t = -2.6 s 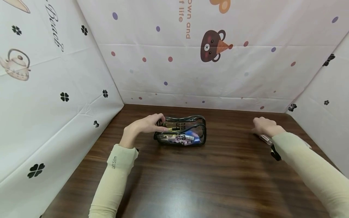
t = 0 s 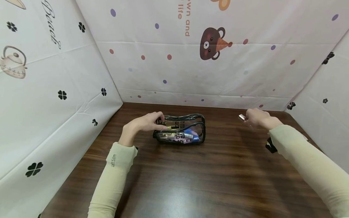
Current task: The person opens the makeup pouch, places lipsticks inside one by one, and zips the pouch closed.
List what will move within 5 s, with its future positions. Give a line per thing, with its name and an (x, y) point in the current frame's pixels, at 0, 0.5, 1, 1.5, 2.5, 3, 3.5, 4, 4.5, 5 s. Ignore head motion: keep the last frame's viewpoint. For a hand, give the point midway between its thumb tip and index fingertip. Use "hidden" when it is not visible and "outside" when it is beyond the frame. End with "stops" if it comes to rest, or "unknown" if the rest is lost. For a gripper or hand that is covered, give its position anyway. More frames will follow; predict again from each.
lipstick with silver cap: (246, 121) (242, 118) (237, 117) (229, 116) (216, 112) (201, 113) (194, 114) (191, 131) hidden hidden
right hand: (250, 124) (245, 123) (240, 122) (233, 121) (219, 118) (203, 116) (196, 118) (195, 118) (207, 124) (209, 129)

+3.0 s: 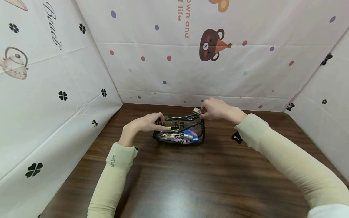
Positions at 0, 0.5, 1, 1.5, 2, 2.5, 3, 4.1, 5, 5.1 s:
lipstick with silver cap: (201, 113) (194, 115) (190, 131) hidden hidden hidden hidden hidden hidden hidden
left hand: (165, 126) (165, 126) (165, 126) (165, 126) (165, 126) (165, 126) (165, 126) (169, 126) (172, 122) (172, 122)
right hand: (203, 116) (195, 118) (195, 119) (206, 125) (208, 130) (207, 131) (207, 131) (207, 131) (207, 130) (207, 127)

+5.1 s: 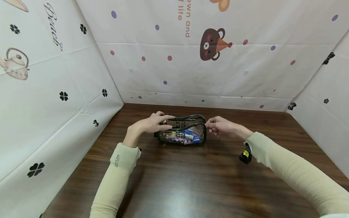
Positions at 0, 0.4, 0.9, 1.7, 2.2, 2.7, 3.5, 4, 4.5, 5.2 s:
left hand: (173, 122) (173, 122) (174, 124) (174, 125) (175, 124) (196, 122) (209, 121) (210, 121) (209, 121) (207, 121)
right hand: (208, 127) (208, 123) (205, 119) (202, 117) (210, 120) (205, 129) (207, 135) (206, 136) (204, 132) (205, 132)

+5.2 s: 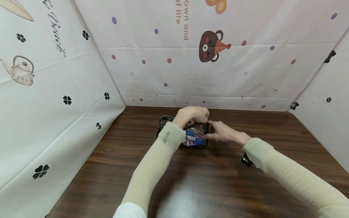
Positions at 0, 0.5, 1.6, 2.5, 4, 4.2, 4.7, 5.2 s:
left hand: (207, 122) (203, 120) (203, 119) (202, 121) (196, 122) (196, 122) (191, 121) (188, 121)
right hand: (205, 133) (205, 132) (207, 132) (208, 124) stops

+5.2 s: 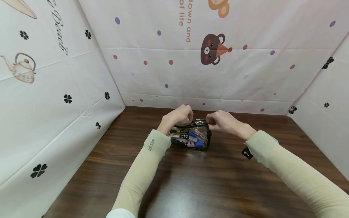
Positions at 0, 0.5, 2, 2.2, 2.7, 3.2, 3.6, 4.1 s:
left hand: (189, 122) (184, 121) (183, 117) (183, 116) (183, 115) (180, 115) (178, 115) (174, 114)
right hand: (210, 126) (210, 126) (190, 124) (190, 123) (190, 123) (190, 123) (191, 123) (193, 123)

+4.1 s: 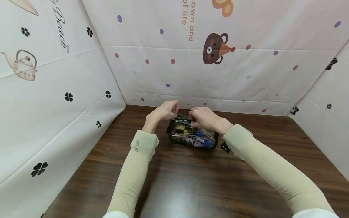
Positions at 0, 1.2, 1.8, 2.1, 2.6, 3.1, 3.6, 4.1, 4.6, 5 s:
left hand: (176, 113) (171, 117) (171, 122) (171, 122) (171, 123) (171, 123) (169, 125) (174, 123) (172, 123) (171, 125)
right hand: (195, 123) (198, 122) (186, 121) (180, 122) stops

